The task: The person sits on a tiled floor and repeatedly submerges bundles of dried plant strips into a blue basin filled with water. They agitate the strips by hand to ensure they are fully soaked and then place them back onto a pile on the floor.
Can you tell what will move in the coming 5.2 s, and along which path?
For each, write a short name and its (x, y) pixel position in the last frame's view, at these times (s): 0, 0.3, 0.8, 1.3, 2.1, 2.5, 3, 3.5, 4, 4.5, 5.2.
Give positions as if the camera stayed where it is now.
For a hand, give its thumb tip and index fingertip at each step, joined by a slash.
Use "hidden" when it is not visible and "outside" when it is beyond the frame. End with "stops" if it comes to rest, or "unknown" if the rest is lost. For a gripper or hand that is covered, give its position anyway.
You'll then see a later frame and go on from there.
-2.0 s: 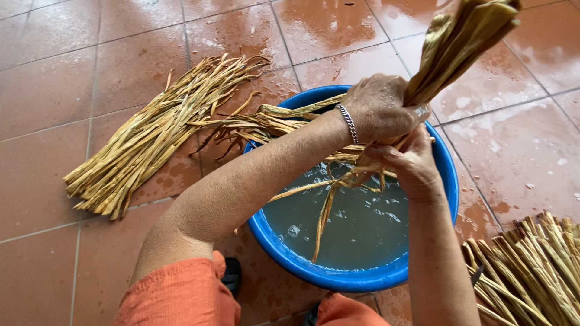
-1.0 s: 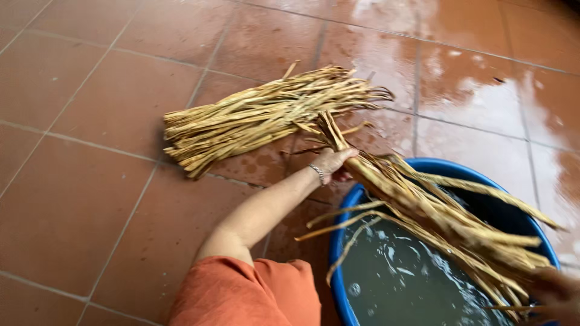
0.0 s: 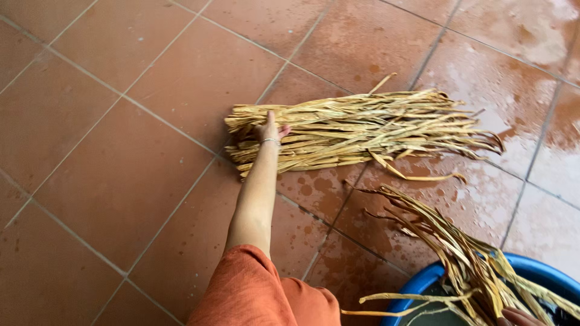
bundle of dried plant strips: (349, 127) (335, 130) hidden hidden hidden hidden hidden hidden hidden hidden hidden
left hand: (270, 112)/(269, 122) (247, 110)/(257, 119) (423, 179)/(419, 189) outside outside outside outside outside outside outside outside
right hand: (499, 281)/(509, 281) outside outside outside outside outside outside outside outside outside outside

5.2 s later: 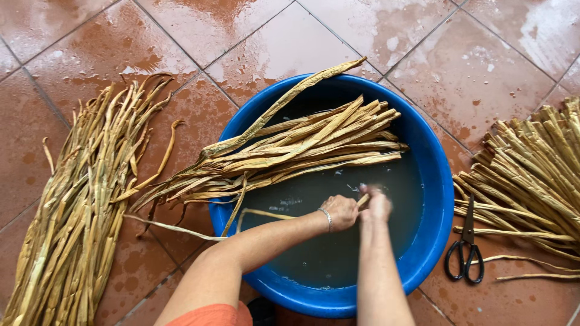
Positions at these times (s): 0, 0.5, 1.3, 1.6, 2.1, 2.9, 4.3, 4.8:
bundle of dried plant strips: (313, 222) (313, 228) (303, 229) (316, 229) (334, 234) (357, 205) (340, 242) (344, 253)
left hand: (357, 208)/(351, 214) (288, 247)/(281, 247) (253, 242)/(250, 228) (330, 198)/(329, 188) (368, 188)/(358, 194) (354, 216)/(347, 217) (281, 237)/(282, 235) (293, 245)/(294, 239)
right hand: (370, 185)/(370, 185) (392, 182)/(394, 178) (393, 160)/(390, 168) (373, 172)/(380, 174) (377, 179)/(372, 180) (392, 171)/(398, 172) (362, 178)/(369, 181) (358, 174)/(364, 181)

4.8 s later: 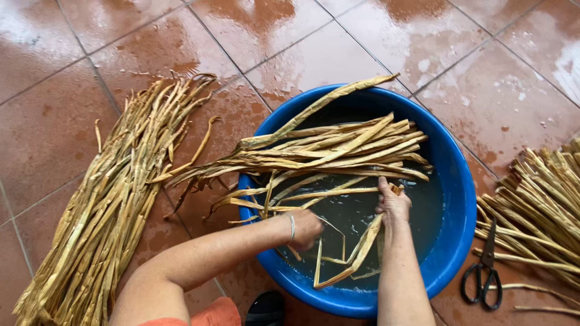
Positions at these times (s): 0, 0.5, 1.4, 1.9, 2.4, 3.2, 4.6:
bundle of dried plant strips: (358, 254) (365, 256) (407, 239) (364, 271) (364, 255) (355, 256) (414, 227)
left hand: (309, 240)/(310, 235) (378, 200)/(372, 204) (307, 236)/(300, 235) (343, 206)/(333, 196) (350, 200)/(352, 205) (370, 198)/(365, 202) (318, 243)/(311, 242)
right hand: (378, 178)/(383, 187) (388, 196)/(383, 193) (524, 189)/(515, 188) (380, 188)/(380, 196) (388, 187)/(391, 191) (372, 189)/(372, 195) (542, 197)/(542, 197)

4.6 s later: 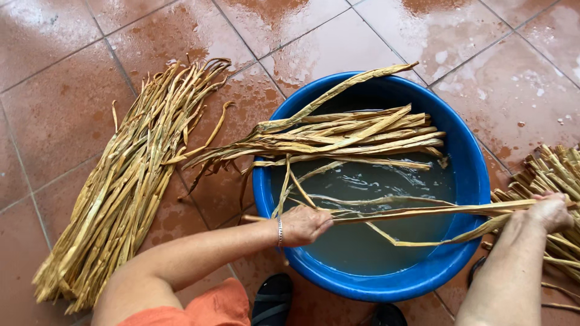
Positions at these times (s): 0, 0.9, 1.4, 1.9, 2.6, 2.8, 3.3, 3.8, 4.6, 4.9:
bundle of dried plant strips: (426, 216) (355, 229) (367, 236) (375, 217) (382, 226) (362, 231) (364, 236) (358, 229) (351, 228) (372, 222)
left hand: (331, 224)/(323, 223) (348, 220)/(341, 217) (392, 191)/(387, 194) (386, 200)/(379, 204) (319, 228)/(313, 222) (332, 170)/(331, 165) (338, 191)/(340, 186) (355, 209)/(349, 209) (387, 201)/(381, 203) (371, 216)/(364, 215)
right hand: (559, 193)/(560, 193) (403, 168)/(404, 171) (395, 183)/(390, 181) (426, 179)/(424, 179) (457, 167)/(450, 175) (408, 183)/(413, 181) (407, 183)/(404, 185) (388, 179)/(386, 173) (406, 184)/(400, 183) (425, 179)/(425, 178)

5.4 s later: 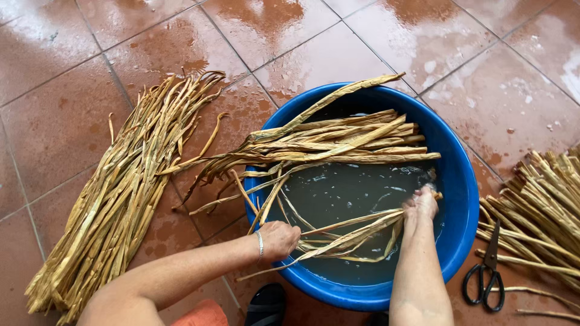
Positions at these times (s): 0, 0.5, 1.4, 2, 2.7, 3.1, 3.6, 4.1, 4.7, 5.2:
bundle of dried plant strips: (349, 235) (349, 207) (355, 235) (365, 239) (382, 238) (367, 237) (368, 223) (368, 240) (378, 228) (372, 229)
left hand: (294, 243)/(291, 241) (342, 169)/(344, 159) (389, 200)/(378, 197) (404, 194)/(400, 197) (373, 239)/(369, 238) (302, 247)/(299, 247) (354, 221)/(351, 213) (393, 188)/(388, 193) (377, 224)/(369, 227) (310, 224)/(307, 221)
right hand: (422, 184)/(420, 191) (430, 154)/(426, 159) (396, 194)/(392, 192) (407, 190)/(404, 189) (434, 191)/(433, 191) (435, 188)/(436, 192) (416, 167)/(417, 171) (398, 184)/(391, 182) (427, 180)/(425, 183) (440, 173)/(434, 178)

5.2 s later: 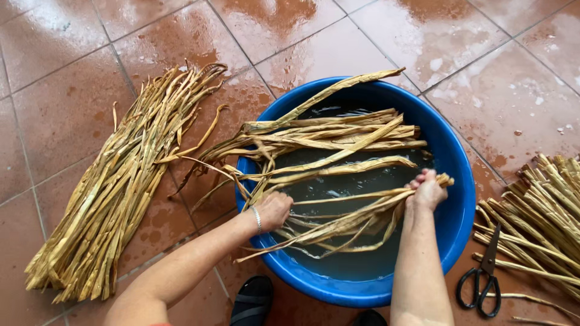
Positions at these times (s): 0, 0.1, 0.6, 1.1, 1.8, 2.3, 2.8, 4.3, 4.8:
bundle of dried plant strips: (353, 220) (354, 217) (392, 210) (422, 188) (391, 219) (387, 195) (379, 188) (381, 234) (384, 237)
left hand: (288, 209)/(286, 207) (288, 204)/(291, 200) (399, 242)/(386, 203) (335, 212)/(335, 207) (348, 212)/(346, 207) (352, 213)/(348, 219) (340, 226)/(336, 228) (363, 162)/(364, 158) (377, 197)/(379, 195)
right hand: (430, 168)/(423, 173) (439, 163)/(429, 166) (447, 155)/(443, 164) (565, 118)/(563, 124) (370, 215)/(365, 210) (371, 188)/(375, 190) (373, 182)/(379, 183) (396, 161)/(395, 165) (384, 177)/(385, 178)

